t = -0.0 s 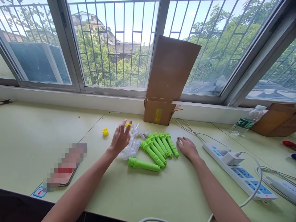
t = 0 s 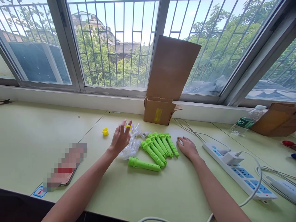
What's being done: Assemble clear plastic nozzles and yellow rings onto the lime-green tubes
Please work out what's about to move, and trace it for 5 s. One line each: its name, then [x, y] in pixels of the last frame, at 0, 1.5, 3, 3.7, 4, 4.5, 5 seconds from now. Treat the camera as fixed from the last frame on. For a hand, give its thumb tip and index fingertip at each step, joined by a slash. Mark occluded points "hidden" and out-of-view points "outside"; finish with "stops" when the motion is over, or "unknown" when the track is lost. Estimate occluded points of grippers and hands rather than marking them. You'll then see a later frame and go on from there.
yellow plastic ring: [128, 126] [127, 134] [124, 132] [123, 131] [125, 130] [123, 127] [127, 130]
left hand: [127, 132]/[132, 122] [134, 137]/[131, 135] [129, 132]/[128, 133] [127, 132]/[127, 132] [129, 132]/[127, 134] [127, 130]/[125, 131] [129, 132]/[129, 129]

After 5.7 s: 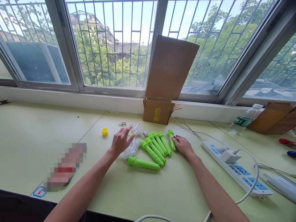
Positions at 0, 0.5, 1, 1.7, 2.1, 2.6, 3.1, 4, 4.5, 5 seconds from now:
yellow plastic ring: [133, 134] [131, 134] [126, 129] [131, 130] stops
left hand: [133, 135]/[132, 128] [131, 135]/[132, 128] [129, 133]/[132, 127] [130, 134]/[132, 128] [130, 135]/[132, 131] [129, 135]/[132, 131] [129, 135]/[132, 133] [128, 133]/[130, 137] [129, 134]/[131, 131] [129, 133]/[130, 133]

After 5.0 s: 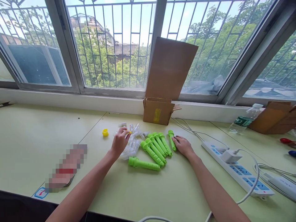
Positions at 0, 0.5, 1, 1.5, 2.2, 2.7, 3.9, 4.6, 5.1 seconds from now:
yellow plastic ring: [130, 133] [129, 131] [129, 130] [129, 130] [134, 132] [133, 133] [136, 133] stops
lime-green plastic tube: [173, 141] [173, 141] [173, 141] [173, 141] [172, 136] [157, 132] [147, 139] stops
left hand: [129, 134]/[130, 134] [128, 133]/[129, 136] [131, 132]/[130, 133] [131, 130]/[129, 131] [135, 134]/[134, 130] [133, 131]/[135, 133] [136, 135]/[136, 129] [140, 139]/[139, 131] [139, 138]/[137, 136]
right hand: [173, 139]/[172, 139] [173, 139]/[173, 139] [173, 139]/[173, 139] [173, 138]/[173, 139] [173, 139]/[174, 136] [162, 139]/[160, 131] [153, 145]/[149, 137] stops

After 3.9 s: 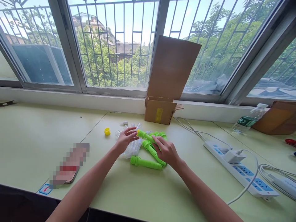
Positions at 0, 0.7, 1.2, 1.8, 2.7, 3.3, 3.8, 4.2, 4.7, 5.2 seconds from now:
yellow plastic ring: [138, 133] [138, 132] [138, 133] [138, 135] [138, 135] [143, 141] [144, 140] [144, 140] [143, 141] [142, 142]
lime-green plastic tube: [149, 138] [149, 138] [149, 139] [149, 140] [149, 141] [153, 147] [153, 147] [153, 148] stops
left hand: [138, 134]/[137, 129] [141, 138]/[140, 130] [141, 138]/[139, 135] [141, 140]/[137, 138] [143, 140]/[139, 136] [146, 144]/[147, 139] [146, 145]/[143, 141] [146, 145]/[143, 142] [146, 147]/[143, 144] [145, 150]/[143, 146]
right hand: [155, 145]/[151, 136] [153, 144]/[150, 136] [153, 144]/[149, 138] [156, 144]/[149, 138] [154, 145]/[148, 139] [152, 148]/[145, 137] [151, 149]/[146, 136] [151, 150]/[146, 136] [151, 151]/[146, 135] [153, 153]/[144, 139]

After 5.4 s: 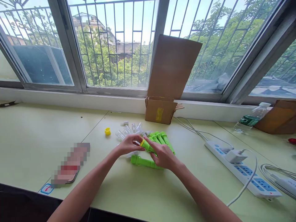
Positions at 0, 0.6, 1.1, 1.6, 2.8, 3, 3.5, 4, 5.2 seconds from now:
yellow plastic ring: [142, 142] [142, 144] [144, 141] [146, 139] stops
left hand: [146, 150]/[144, 145] [146, 150]/[144, 143] [146, 147]/[143, 144] [147, 147]/[146, 142] [147, 144]/[144, 139] [147, 144]/[144, 138] [148, 145]/[145, 139] [148, 144]/[146, 137] [148, 144]/[145, 139]
right hand: [153, 153]/[145, 137] [152, 153]/[144, 139] [153, 151]/[144, 137] [153, 149]/[147, 135] [149, 145]/[147, 133] [149, 144]/[148, 133] [150, 145]/[146, 134] [149, 146]/[148, 133] [148, 148]/[147, 133]

